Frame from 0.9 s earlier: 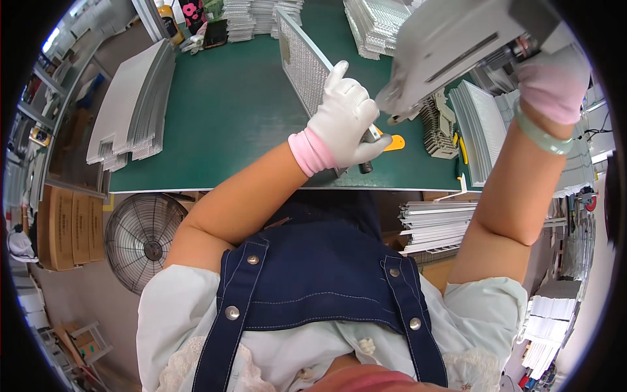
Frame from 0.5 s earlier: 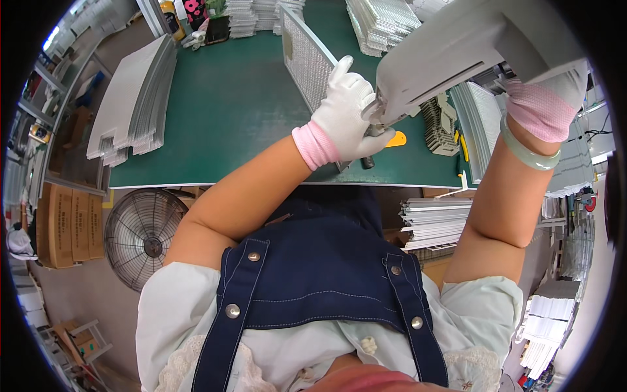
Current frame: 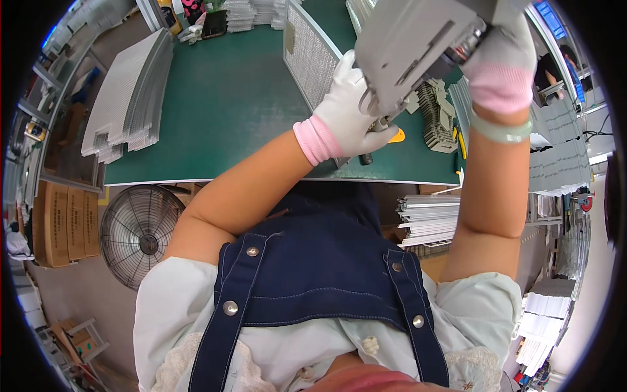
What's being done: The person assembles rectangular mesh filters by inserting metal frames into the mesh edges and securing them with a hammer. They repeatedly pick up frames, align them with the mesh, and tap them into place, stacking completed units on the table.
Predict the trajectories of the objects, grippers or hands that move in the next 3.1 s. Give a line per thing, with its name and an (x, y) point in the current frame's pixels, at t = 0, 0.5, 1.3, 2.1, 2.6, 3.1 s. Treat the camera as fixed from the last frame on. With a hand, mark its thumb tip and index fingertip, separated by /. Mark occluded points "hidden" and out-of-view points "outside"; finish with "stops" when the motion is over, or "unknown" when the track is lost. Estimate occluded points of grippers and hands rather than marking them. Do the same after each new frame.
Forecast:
rectangular metal-framed mesh filter: (315, 69) (318, 71) (318, 72) (270, 147) (356, 159) (374, 199)
orange electric screwdriver with gray screw feeder: (441, 29) (433, 34) (469, 37) (476, 62) (473, 58) (399, 72)
left hand: (396, 137)/(394, 107) (391, 131)/(391, 96) (397, 133)/(398, 100) (236, 95)/(224, 92) (322, 131)/(327, 116) (339, 201)/(336, 192)
right hand: outside outside (499, 8)/outside (534, 43)/(521, 38) (510, 44)/(511, 47) (467, 23)/(465, 22)

